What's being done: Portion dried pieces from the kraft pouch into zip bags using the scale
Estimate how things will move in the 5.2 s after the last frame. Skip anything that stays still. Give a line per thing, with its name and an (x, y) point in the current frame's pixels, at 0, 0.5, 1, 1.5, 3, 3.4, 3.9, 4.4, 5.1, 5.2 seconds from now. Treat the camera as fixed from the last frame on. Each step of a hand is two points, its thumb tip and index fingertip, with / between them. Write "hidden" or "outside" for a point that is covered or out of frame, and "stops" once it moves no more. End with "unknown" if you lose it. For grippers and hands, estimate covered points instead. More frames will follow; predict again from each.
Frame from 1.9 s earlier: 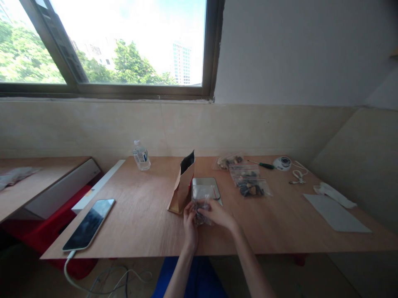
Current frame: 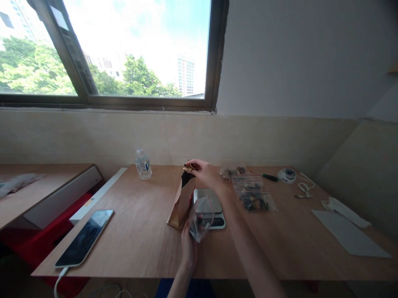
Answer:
tan and brown dried pieces: (190, 167) (187, 172) (186, 173) (189, 175) (193, 176) hidden hidden hidden hidden hidden
left hand: (191, 222)/(195, 216) (191, 221)/(195, 215) (192, 221)/(194, 216) (192, 222)/(195, 215) (193, 224)/(193, 216) (193, 224)/(194, 215) (193, 224)/(194, 215) (196, 233)/(196, 217) (201, 225)/(199, 214) (201, 224)/(199, 213)
right hand: (187, 169)/(185, 165) (186, 174)/(182, 173) (189, 175)/(182, 173) (194, 176)/(185, 178) (200, 162)/(193, 177) (192, 164)/(185, 171) (208, 173)/(203, 173) (205, 231)/(197, 216) (206, 225)/(200, 214) (204, 225)/(199, 212)

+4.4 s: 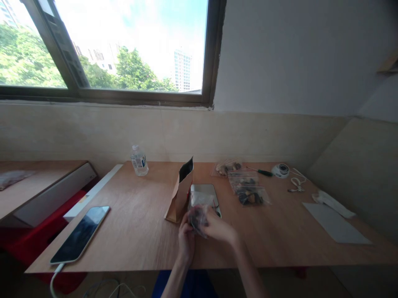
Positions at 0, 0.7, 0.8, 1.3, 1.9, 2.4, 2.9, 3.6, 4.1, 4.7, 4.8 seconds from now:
clear zip bag: (200, 217) (203, 215) (204, 216) (205, 215) (201, 211) (197, 210) (197, 211) (195, 213) (209, 215) (214, 227) (213, 232)
dark brown dried pieces: hidden hidden (205, 213) (209, 211) (215, 204) (209, 177) (191, 166) hidden hidden hidden hidden
left hand: (193, 227)/(193, 211) (198, 219)/(196, 209) (198, 218)/(196, 207) (200, 218)/(200, 207) (192, 219)/(195, 209) (189, 222)/(192, 209) (189, 221)/(193, 212) (190, 221)/(193, 211) (201, 226)/(201, 214) (205, 228)/(208, 219) (201, 216)/(208, 216)
right hand: (202, 225)/(194, 211) (203, 218)/(197, 208) (201, 219)/(196, 207) (201, 214)/(201, 205) (213, 203)/(210, 196) (206, 178)/(204, 169) (186, 168)/(181, 164) (207, 176)/(204, 171) (216, 203)/(215, 199) (217, 212)/(217, 211) (215, 217)/(214, 217)

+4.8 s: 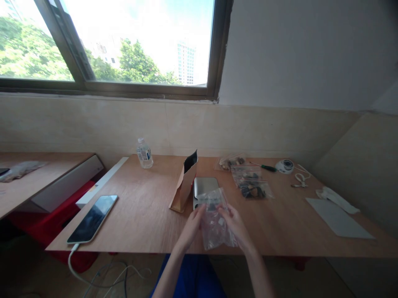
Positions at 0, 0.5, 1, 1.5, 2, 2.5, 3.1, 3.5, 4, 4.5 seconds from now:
clear zip bag: (216, 219) (205, 226) (151, 218) (150, 212) (152, 208) stops
clear zip bag: (256, 191) (256, 191) (256, 191) (252, 197) (245, 206) (221, 209) (219, 210) (218, 211) stops
left hand: (205, 206)/(211, 207) (194, 205)/(195, 211) (145, 202)/(141, 200) (162, 214)/(158, 204) (191, 214)/(195, 214) (220, 205)/(222, 215) (218, 208)/(221, 216) (221, 209)/(221, 220) (221, 213)/(222, 222) (219, 208)/(218, 219)
right hand: (218, 207)/(217, 208) (212, 215)/(208, 217) (251, 186)/(245, 181) unknown

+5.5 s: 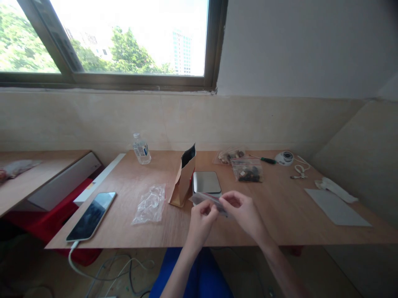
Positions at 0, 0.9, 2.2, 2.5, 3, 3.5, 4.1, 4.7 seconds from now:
tan and brown dried pieces: hidden hidden hidden (207, 198) (219, 187) (198, 151) (195, 160) hidden
right hand: (222, 197)/(222, 200) (222, 186)/(219, 183) (207, 200)/(205, 196) (205, 203)/(200, 197) (214, 188)/(211, 183) (200, 154)/(193, 147) (198, 163)/(190, 162) (197, 158)/(191, 153)

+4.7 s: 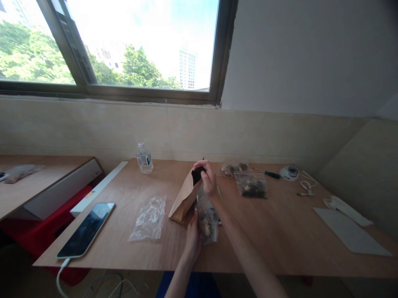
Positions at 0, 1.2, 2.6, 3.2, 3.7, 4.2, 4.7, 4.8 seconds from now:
clear zip bag: (208, 222) (219, 214) (216, 211) (213, 210) (212, 211) stops
dark dried pieces: hidden (216, 218) (234, 200) (213, 159) (194, 165) (191, 171) hidden hidden
left hand: (198, 211)/(204, 207) (212, 224)/(207, 207) (203, 218)/(203, 212) stops
right hand: (202, 171)/(196, 166) (219, 214)/(220, 205) (231, 207)/(228, 201) (209, 165)/(211, 159) (192, 172)/(191, 166) (201, 174)/(191, 171) (197, 176)/(188, 176) (195, 174)/(188, 176)

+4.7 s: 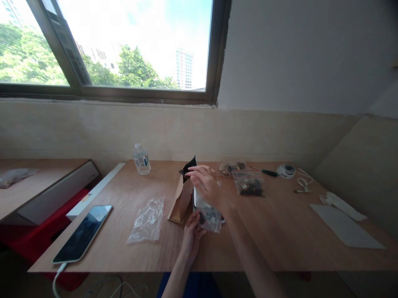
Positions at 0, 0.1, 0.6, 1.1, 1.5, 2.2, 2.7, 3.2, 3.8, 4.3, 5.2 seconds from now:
clear zip bag: (209, 214) (209, 213) (209, 211) (210, 206) (216, 215) (211, 206) (209, 209) (218, 210) (211, 220) (185, 220) (151, 220)
small dark dried slice: (201, 219) (201, 219) (202, 218) (201, 215) (205, 222) (232, 191) hidden hidden hidden hidden hidden
left hand: (200, 216)/(199, 212) (200, 216)/(199, 211) (200, 216)/(199, 212) (201, 217)/(199, 208) (204, 220)/(202, 210) (204, 219)/(204, 213) (204, 219)/(205, 214) (208, 222)/(209, 214) (207, 222)/(207, 218) unknown
right hand: (195, 176)/(186, 176) (192, 174)/(185, 176) (201, 168)/(200, 164) (217, 203)/(218, 204) (207, 217)/(208, 215) (234, 188)/(234, 189) (206, 173)/(205, 168) (230, 193)/(229, 195) (226, 204)/(224, 204) (210, 221)/(210, 213) (247, 191)/(246, 191)

